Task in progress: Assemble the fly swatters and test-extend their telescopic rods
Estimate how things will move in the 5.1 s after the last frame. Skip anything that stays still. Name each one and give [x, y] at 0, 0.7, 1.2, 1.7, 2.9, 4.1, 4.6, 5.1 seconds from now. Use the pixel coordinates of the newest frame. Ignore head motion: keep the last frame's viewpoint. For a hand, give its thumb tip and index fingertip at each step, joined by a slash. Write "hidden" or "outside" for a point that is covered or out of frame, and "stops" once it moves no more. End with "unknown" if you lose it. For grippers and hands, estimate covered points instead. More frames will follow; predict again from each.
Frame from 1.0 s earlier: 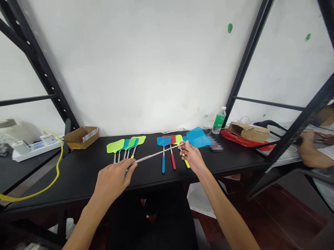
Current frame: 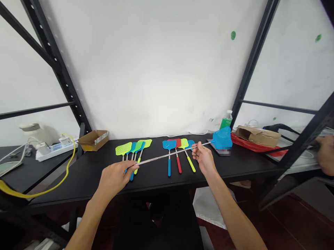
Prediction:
blue telescopic fly swatter: [176, 153] [172, 153] [168, 150] [167, 149] [152, 154] [158, 160] [173, 157] [188, 156]
left hand: [137, 165]/[136, 165] [115, 165]/[116, 163] [111, 160]/[112, 152] [130, 162]/[130, 172] [108, 153]/[105, 162] [69, 161]/[72, 172] [118, 158]/[126, 165] [129, 159]/[131, 163]
right hand: [199, 142]/[194, 147] [217, 138]/[213, 143] [215, 138]/[212, 143] [216, 139]/[213, 142] [222, 140]/[213, 140] [237, 142]/[225, 138] [217, 141]/[208, 137] [227, 139]/[217, 136]

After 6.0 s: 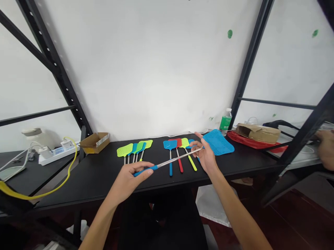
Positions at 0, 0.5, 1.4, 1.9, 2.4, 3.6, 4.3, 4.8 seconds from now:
blue telescopic fly swatter: [185, 155] [168, 159] [167, 160] [158, 155] [163, 156] [166, 155] [169, 152] [171, 153]
red telescopic fly swatter: [178, 153] [178, 153] [178, 153] [178, 153] [178, 153] [180, 152] [182, 150] [185, 152]
blue telescopic fly swatter: [192, 143] [192, 143] [192, 143] [192, 143] [192, 143] [198, 153] [201, 150] [203, 152]
left hand: [151, 171]/[152, 166] [132, 170]/[133, 166] [146, 172]/[148, 170] [156, 171]/[158, 163] [166, 180]/[168, 168] [175, 174]/[177, 163] [182, 167]/[180, 159] [184, 167]/[181, 160]
right hand: [201, 139]/[195, 134] [205, 146]/[200, 145] [192, 148]/[188, 142] [199, 143]/[196, 139] [193, 146]/[190, 143] [178, 163]/[181, 154] [190, 156]/[189, 154] [186, 159]/[188, 160]

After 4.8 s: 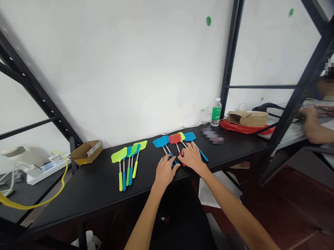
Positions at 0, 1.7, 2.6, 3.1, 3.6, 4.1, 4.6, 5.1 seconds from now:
neon yellow telescopic fly swatter: [138, 156] [138, 156] [138, 156] [138, 158] [171, 154] [173, 157] [180, 153] [182, 149]
left hand: [179, 164]/[176, 157] [180, 164]/[175, 159] [177, 165]/[173, 159] [135, 167]/[133, 169] [150, 173]/[151, 173] [154, 177]/[157, 175] [154, 177]/[158, 177] [142, 179]/[145, 173]
right hand: [181, 155]/[183, 155] outside outside [176, 211]/[172, 218] [172, 150]/[165, 152] [174, 151]/[171, 156] [182, 145]/[180, 150] [194, 136]/[192, 140]

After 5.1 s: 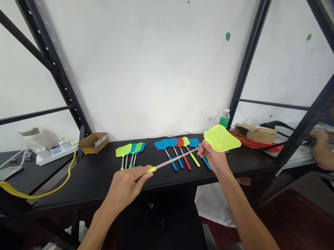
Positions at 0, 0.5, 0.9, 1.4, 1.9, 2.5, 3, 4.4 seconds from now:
neon yellow telescopic fly swatter: [189, 153] [188, 152] [184, 150] [171, 149] [163, 157] [163, 155] [159, 154] [149, 152]
left hand: [149, 175]/[152, 170] [138, 172]/[141, 168] [138, 170]/[139, 164] [148, 169]/[149, 171] [136, 159]/[133, 178] [134, 160]/[127, 175] [124, 158]/[117, 174] [94, 157]/[91, 169]
right hand: [204, 141]/[201, 145] [220, 136]/[215, 139] [210, 138]/[201, 142] [205, 139]/[199, 143] [196, 143]/[188, 148] [207, 138]/[200, 144] [213, 136]/[205, 142] [216, 137]/[211, 140]

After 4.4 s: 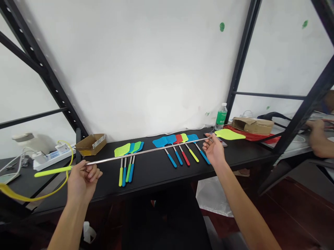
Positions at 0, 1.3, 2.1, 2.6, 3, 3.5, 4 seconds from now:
neon yellow telescopic fly swatter: [146, 151] [158, 157] [170, 153] [171, 147] [163, 152] [162, 157] [160, 156]
left hand: [90, 159]/[88, 171] [55, 170]/[64, 180] [75, 168]/[72, 180] [106, 159]/[102, 173] [91, 160]/[86, 174] [89, 161]/[82, 176] [92, 161]/[85, 176]
right hand: [213, 132]/[208, 135] [244, 136]/[238, 139] [254, 134]/[248, 139] [226, 129]/[222, 132] [230, 140]/[225, 139] [225, 145]/[222, 144] [216, 145]/[214, 143]

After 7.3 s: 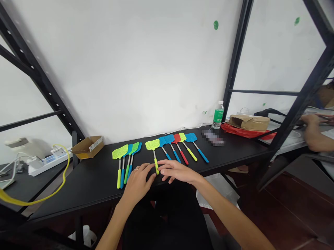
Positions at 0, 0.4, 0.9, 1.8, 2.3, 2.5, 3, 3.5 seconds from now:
blue telescopic fly swatter: [132, 158] [132, 158] [133, 158] [170, 154] [171, 157] [170, 157] [173, 156] [177, 151]
left hand: [153, 174]/[155, 165] [136, 172]/[134, 168] [129, 169]/[131, 163] [150, 170]/[155, 162] [156, 173]/[158, 170] [157, 173]/[157, 182] [158, 175]/[158, 172] [149, 178]/[153, 176]
right hand: [161, 171]/[156, 163] [161, 171]/[156, 165] [161, 170]/[156, 166] [179, 144]/[171, 148] [173, 150]/[168, 156] [173, 150]/[169, 157] [177, 146]/[174, 152] [194, 135]/[190, 140]

